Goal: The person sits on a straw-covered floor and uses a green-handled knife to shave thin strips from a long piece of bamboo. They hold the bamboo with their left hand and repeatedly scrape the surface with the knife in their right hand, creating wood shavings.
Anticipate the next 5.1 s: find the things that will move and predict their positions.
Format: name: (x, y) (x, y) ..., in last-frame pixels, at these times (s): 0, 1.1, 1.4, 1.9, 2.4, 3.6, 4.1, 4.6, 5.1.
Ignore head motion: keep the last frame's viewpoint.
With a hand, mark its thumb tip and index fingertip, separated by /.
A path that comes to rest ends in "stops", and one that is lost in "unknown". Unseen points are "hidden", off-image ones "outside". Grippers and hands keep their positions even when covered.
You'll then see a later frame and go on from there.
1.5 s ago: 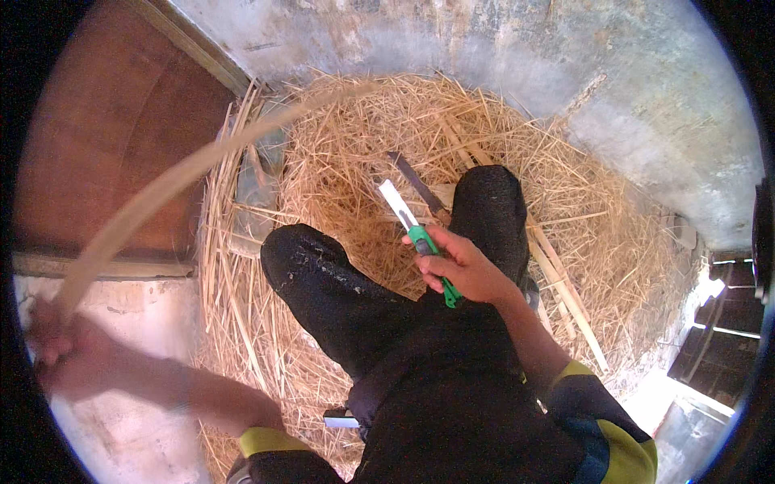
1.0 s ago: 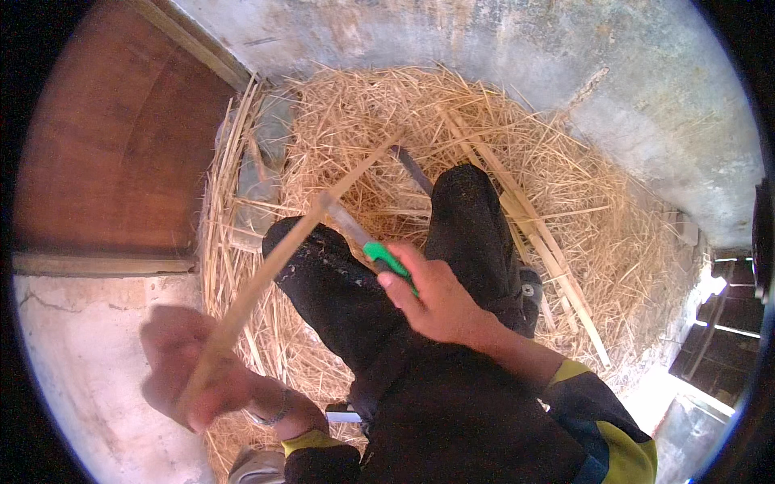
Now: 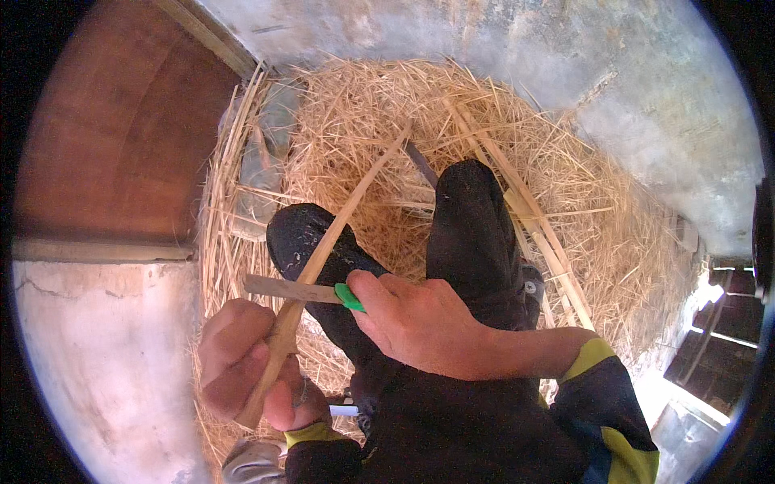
long bamboo strip: (327, 246) (287, 242) (294, 238) (295, 233) (296, 241) (286, 258) (299, 247) (332, 223) (339, 243)
green-handled knife: (341, 294) (314, 285) (326, 288) (352, 250) (337, 278) (345, 298) (352, 248) (338, 297) (349, 339)
left hand: (284, 448)/(243, 357) (159, 387)/(199, 352) (170, 391)/(204, 352) (175, 402)/(207, 362) (168, 400)/(214, 361) (189, 410)/(221, 362) (226, 441)/(227, 368) (232, 462)/(245, 371) (321, 482)/(297, 425)
right hand: (359, 311)/(362, 286) (323, 302)/(331, 284) (337, 310)/(342, 294) (361, 267)/(372, 253) (342, 292)/(352, 279) (358, 313)/(365, 300) (380, 263)/(386, 246) (350, 323)/(358, 296) (369, 358)/(380, 335)

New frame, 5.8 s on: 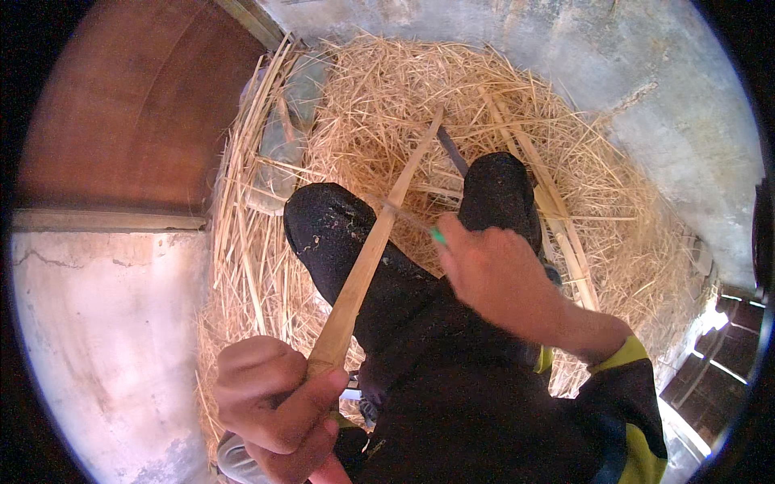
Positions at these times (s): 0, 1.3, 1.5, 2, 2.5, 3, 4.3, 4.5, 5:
long bamboo strip: (373, 248) (356, 234) (354, 235) (347, 230) (331, 227) (339, 225) (352, 225) (352, 231) (359, 209)
green-handled knife: (435, 234) (375, 275) (393, 237) (390, 211) (375, 219) (416, 179) (419, 188) (389, 217) (419, 180)
left hand: outside/(328, 436) (238, 467)/(245, 397) (238, 465)/(247, 399) (215, 418)/(237, 384) (192, 386)/(217, 377) (207, 412)/(220, 369) (236, 455)/(239, 390) (246, 469)/(248, 397) (217, 444)/(227, 377)
right hand: (440, 250)/(453, 240) (386, 275)/(402, 262) (397, 251)/(410, 240) (395, 229)/(406, 217) (379, 235)/(388, 216) (418, 197)/(425, 188) (417, 204)/(426, 196) (395, 223)/(404, 211) (417, 184)/(426, 180)

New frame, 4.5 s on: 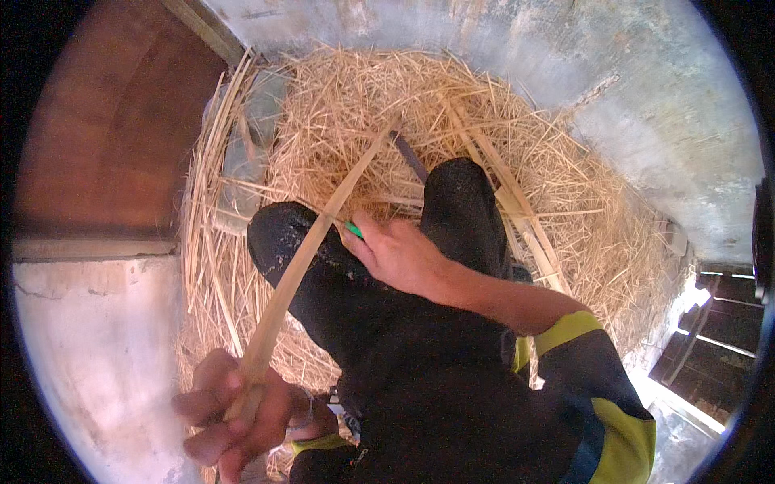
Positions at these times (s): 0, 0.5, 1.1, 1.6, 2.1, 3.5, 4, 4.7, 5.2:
long bamboo strip: (309, 247) (316, 224) (317, 223) (322, 235) (340, 245) (326, 229) (317, 220) (289, 237) (292, 211)
green-handled knife: (351, 227) (379, 188) (404, 161) (373, 213) (417, 187) (393, 177) (409, 164) (358, 213) (350, 201)
left hand: outside/(225, 418) (203, 467)/(204, 400) (206, 465)/(207, 400) (274, 474)/(262, 413) (331, 473)/(294, 419) (279, 459)/(268, 411) (221, 425)/(237, 398) unknown
right hand: (357, 233)/(366, 220) (377, 192)/(387, 187) (399, 168)/(408, 164) (374, 225)/(379, 212) (413, 207)/(417, 192) (391, 184)/(400, 180) (402, 185)/(408, 179) (355, 229)/(366, 225) (348, 218)/(357, 208)

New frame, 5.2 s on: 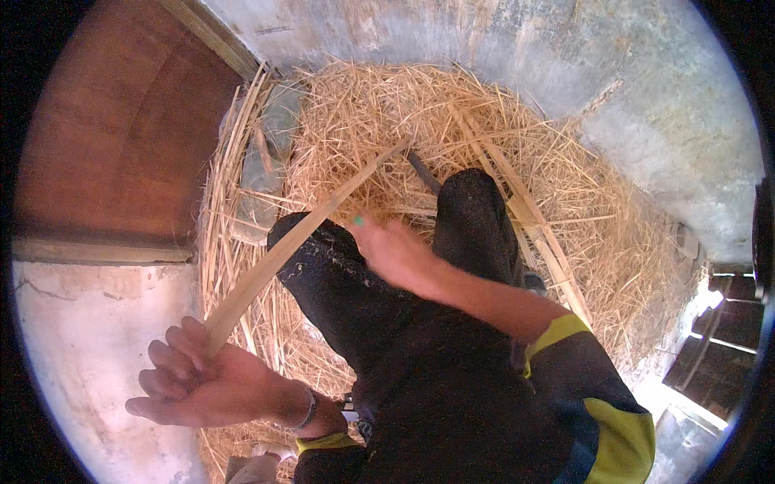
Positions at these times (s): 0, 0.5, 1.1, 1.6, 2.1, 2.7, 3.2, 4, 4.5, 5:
long bamboo strip: (303, 231) (293, 236) (300, 237) (300, 248) (330, 240) (320, 241) (320, 250) (323, 266) (344, 268) (334, 259)
green-handled knife: (357, 220) (346, 215) (366, 194) (339, 221) (394, 207) (393, 203) (372, 208) (390, 214) (404, 256) (404, 272)
left hand: (130, 399)/(181, 390) (132, 404)/(176, 391) (146, 422)/(192, 402) (161, 435)/(210, 431) (190, 443)/(241, 424) (183, 436)/(233, 425) (223, 462)/(230, 434) outside/(227, 479) outside/(280, 462) (257, 465)/(261, 438)
right hand: (356, 237)/(364, 227) (353, 225)/(362, 219) (376, 206)/(380, 202) (341, 231)/(349, 220) (389, 220)/(398, 212) (388, 212)/(397, 204) (389, 215)/(390, 209) (389, 224)/(397, 217) (406, 268)/(417, 261) (409, 283)/(420, 276)

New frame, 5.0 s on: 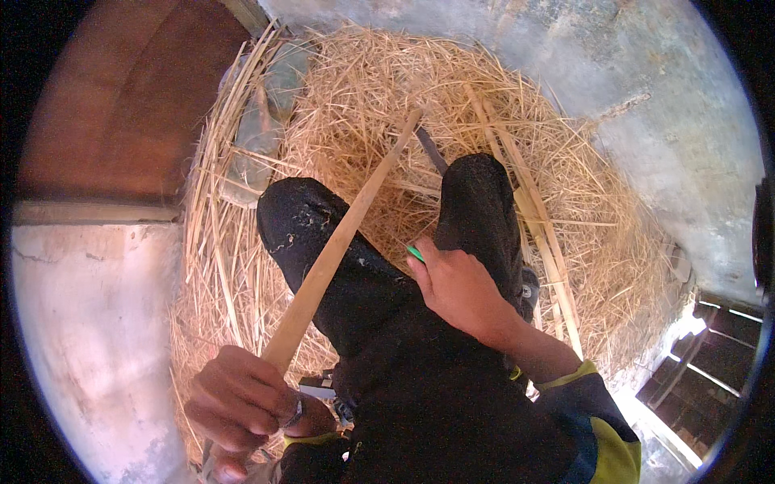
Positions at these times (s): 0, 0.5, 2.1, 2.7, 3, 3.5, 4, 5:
long bamboo strip: (345, 230) (336, 255) (336, 252) (320, 244) (316, 232) (300, 235) (290, 239) (304, 208)
green-handled knife: (413, 250) (384, 250) (352, 331) (360, 254) (400, 201) (355, 221) (329, 240) (403, 172)
left hand: (242, 471)/(243, 432) (271, 460)/(267, 430) (232, 478)/(266, 454) (210, 453)/(237, 441) (179, 429)/(207, 414) (139, 390)/(180, 397) (130, 375)/(177, 391) (115, 362)/(148, 360)
right hand: (417, 264)/(429, 257) (389, 261)/(405, 254) (368, 316)/(382, 305) (364, 272)/(376, 260) (397, 214)/(411, 208) (356, 237)/(370, 227) (346, 238)/(358, 226) (397, 185)/(405, 180)

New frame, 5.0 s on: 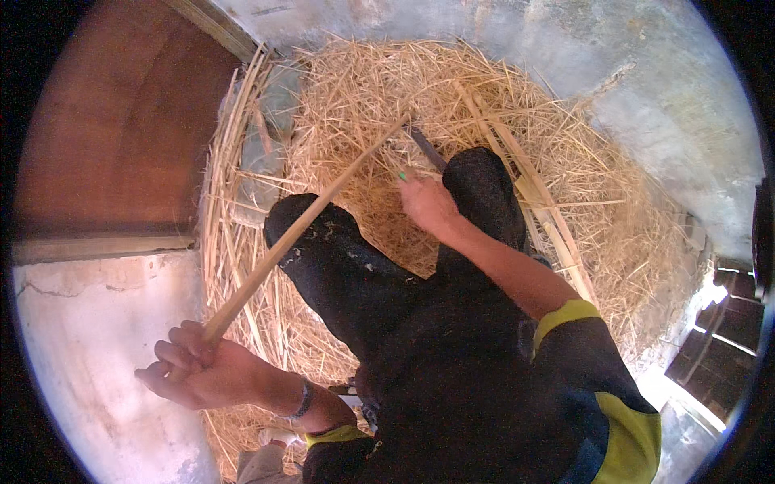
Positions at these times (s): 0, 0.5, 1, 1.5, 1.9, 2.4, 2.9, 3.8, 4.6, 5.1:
long bamboo strip: (303, 221) (299, 233) (307, 232) (313, 233) (320, 239) (324, 231) (309, 238) (286, 230) (297, 228) (293, 220)
green-handled knife: (401, 177) (340, 233) (388, 190) (350, 245) (346, 291) (375, 206) (372, 209) (337, 219) (368, 189) (367, 184)
left hand: (140, 374)/(171, 371) (146, 386)/(179, 382) (157, 399)/(193, 391) (163, 412)/(202, 406) (205, 458)/(234, 424) (213, 465)/(237, 428) (171, 419)/(199, 406) (121, 361)/(161, 369) (111, 378)/(157, 377) (106, 358)/(146, 365)
right hand: (396, 190)/(404, 185) (352, 240)/(361, 232) (379, 208)/(389, 202) (363, 241)/(374, 232) (353, 291)/(364, 274) (372, 225)/(384, 216) (376, 219)/(385, 208) (344, 232)/(353, 218) (373, 204)/(382, 194) (368, 195)/(376, 183)

